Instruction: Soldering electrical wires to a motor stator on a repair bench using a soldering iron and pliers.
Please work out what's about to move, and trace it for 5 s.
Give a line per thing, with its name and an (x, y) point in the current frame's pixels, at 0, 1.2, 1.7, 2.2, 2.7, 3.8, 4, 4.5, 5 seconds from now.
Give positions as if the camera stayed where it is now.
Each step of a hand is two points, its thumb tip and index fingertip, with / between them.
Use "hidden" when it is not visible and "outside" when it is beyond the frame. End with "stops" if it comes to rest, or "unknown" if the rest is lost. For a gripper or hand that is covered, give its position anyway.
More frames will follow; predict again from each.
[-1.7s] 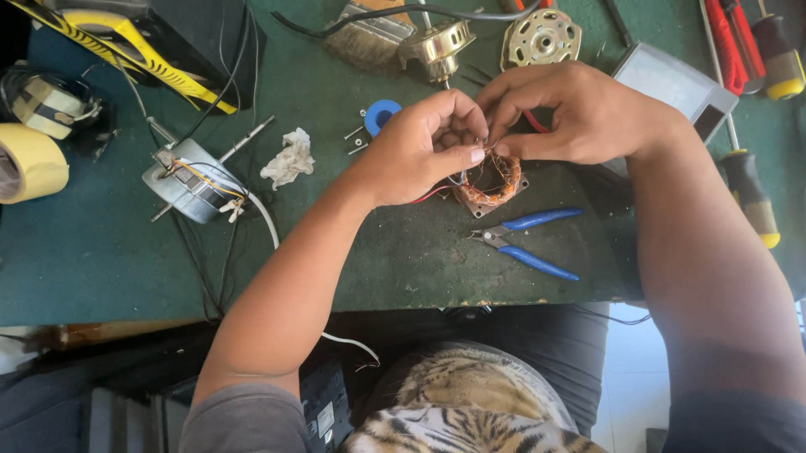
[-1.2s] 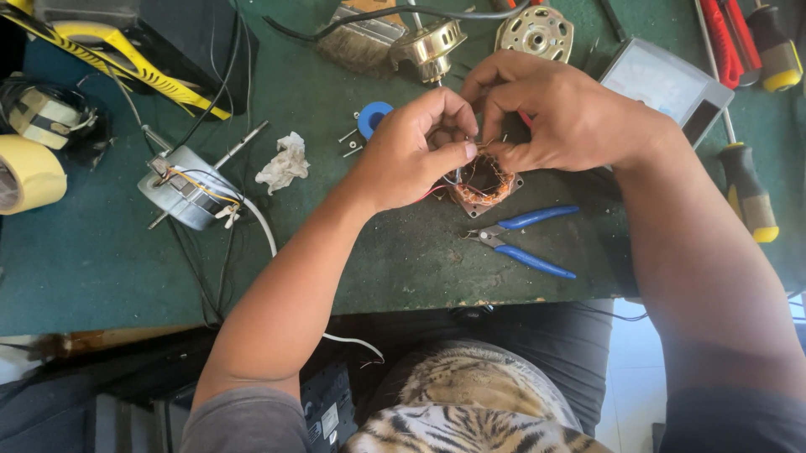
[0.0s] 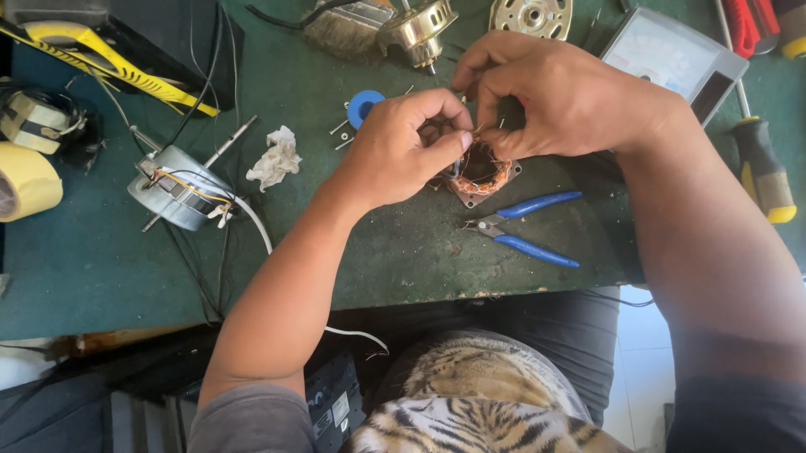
short wire piece with white sleeve: (475, 133) (475, 131) (473, 130) (473, 130) (471, 131) (471, 129) (468, 129) (467, 123) (468, 114)
left hand: (464, 139)/(462, 142) (465, 141)/(461, 144) (464, 142)/(462, 142) (462, 143)/(462, 141) (459, 143)/(461, 133) (467, 140)/(466, 122) (465, 138)/(462, 117) (457, 139)/(459, 127) (463, 141)/(462, 131)
right hand: (495, 141)/(495, 132) (487, 125)/(495, 124) (493, 111)/(503, 103) (490, 130)/(493, 128) (482, 127)/(491, 125) (478, 143)/(495, 129) (477, 133)/(493, 126) (485, 127)/(495, 123) (485, 152)/(480, 150)

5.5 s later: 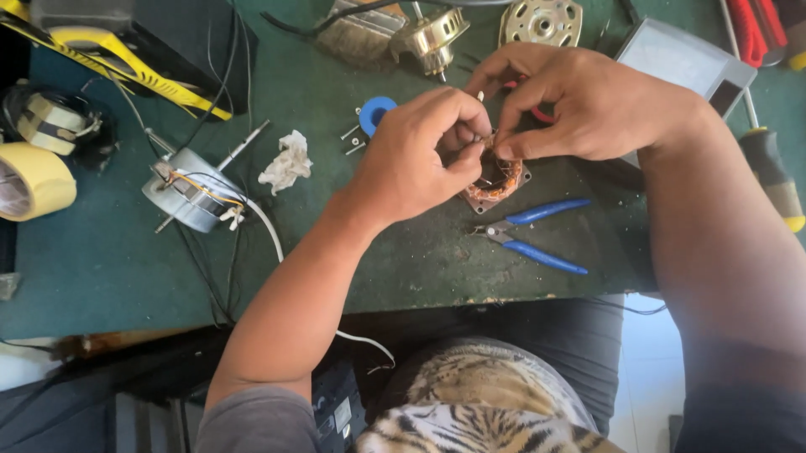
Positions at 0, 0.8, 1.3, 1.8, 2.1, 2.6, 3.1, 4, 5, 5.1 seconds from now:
short wire piece with white sleeve: (486, 126) (489, 125) (490, 132) (483, 122) (480, 120) (474, 122) stops
left hand: (471, 149)/(478, 140) (476, 150)/(484, 144) (469, 153)/(483, 146) (472, 141)/(478, 134) (470, 140)/(476, 130) (471, 136)/(471, 103) (472, 138)/(464, 91) (468, 136)/(471, 93) (465, 143)/(469, 107) (465, 139)/(470, 103)
right hand: (501, 156)/(500, 154) (494, 157)/(483, 156) (500, 163)/(508, 165) (509, 154)/(504, 155) (494, 144)/(496, 145) (488, 142)/(490, 133) (485, 141)/(488, 127) (501, 127)/(508, 113) (498, 154)/(504, 151) (496, 152)/(503, 147)

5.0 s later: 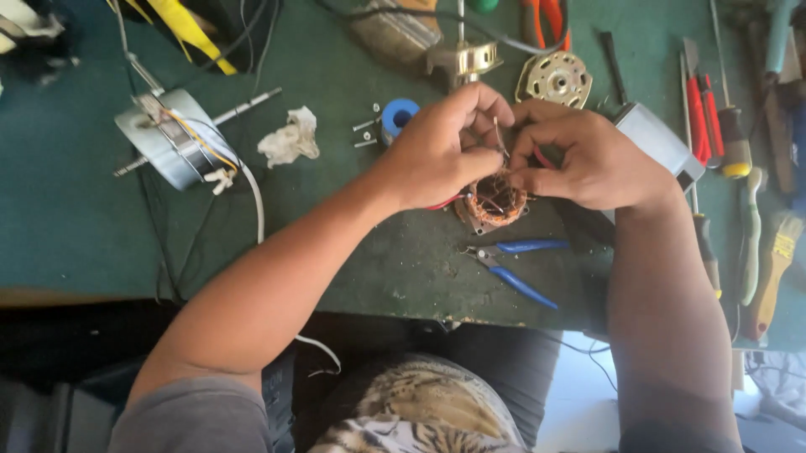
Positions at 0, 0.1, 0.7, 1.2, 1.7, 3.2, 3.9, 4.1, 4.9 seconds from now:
left hand: (492, 161)/(504, 129) (495, 157)/(507, 126) (498, 157)/(509, 127) (500, 153)/(510, 122) (501, 157)/(509, 126) (499, 149)/(508, 122) (502, 163)/(514, 148) (502, 159)/(508, 147) (505, 157)/(514, 139)
right hand: (512, 180)/(518, 179) (513, 177)/(519, 175) (519, 165)/(522, 161) (531, 150)/(530, 165) (514, 168)/(523, 170) (519, 155)/(522, 160) (530, 161)/(527, 166) stops

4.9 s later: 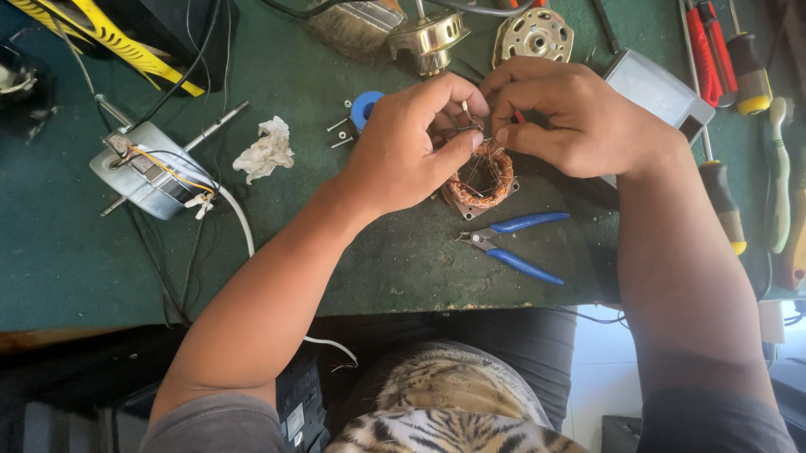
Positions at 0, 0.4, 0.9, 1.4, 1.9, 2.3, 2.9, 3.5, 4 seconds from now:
blue-handled flush cutters: (504, 242) (504, 242) (504, 242) (495, 248) (613, 259) (625, 234) (642, 190) (549, 176) (548, 184)
short wire piece with white sleeve: (471, 121) (475, 128) (470, 126) (472, 138) stops
left hand: (477, 136)/(482, 117) (475, 145)/(480, 125) (471, 145)/(478, 125) (466, 151)/(479, 124) (471, 149)/(490, 116) stops
right hand: (500, 133)/(503, 145) (503, 133)/(508, 145) (553, 73)/(565, 66) (485, 285)/(493, 250) (639, 274)/(601, 272) (648, 256)/(621, 248) (671, 172)/(616, 201) (543, 190)/(545, 195) (520, 184)/(534, 191)

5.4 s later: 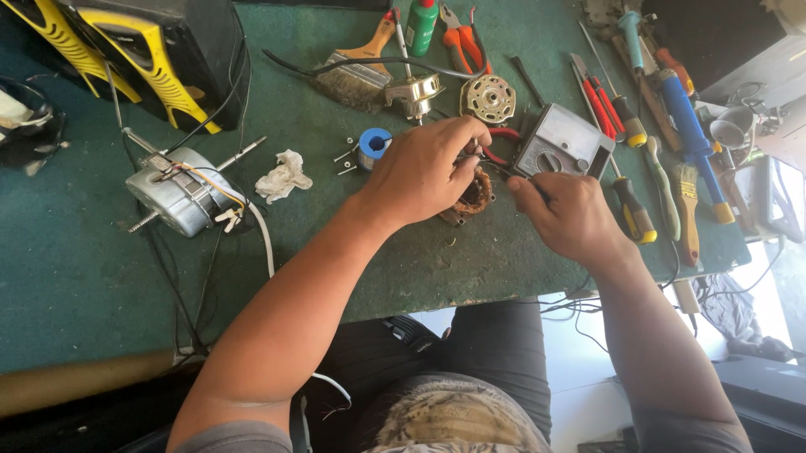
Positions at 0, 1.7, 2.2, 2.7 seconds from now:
blue-handled flush cutters: (526, 181) (542, 173) hidden hidden
short wire piece with white sleeve: (476, 148) (415, 86) (413, 93) (412, 100)
left hand: (474, 159)/(484, 135) (418, 98)/(421, 86) unknown
right hand: (514, 178)/(530, 207) (527, 178)/(546, 186) unknown

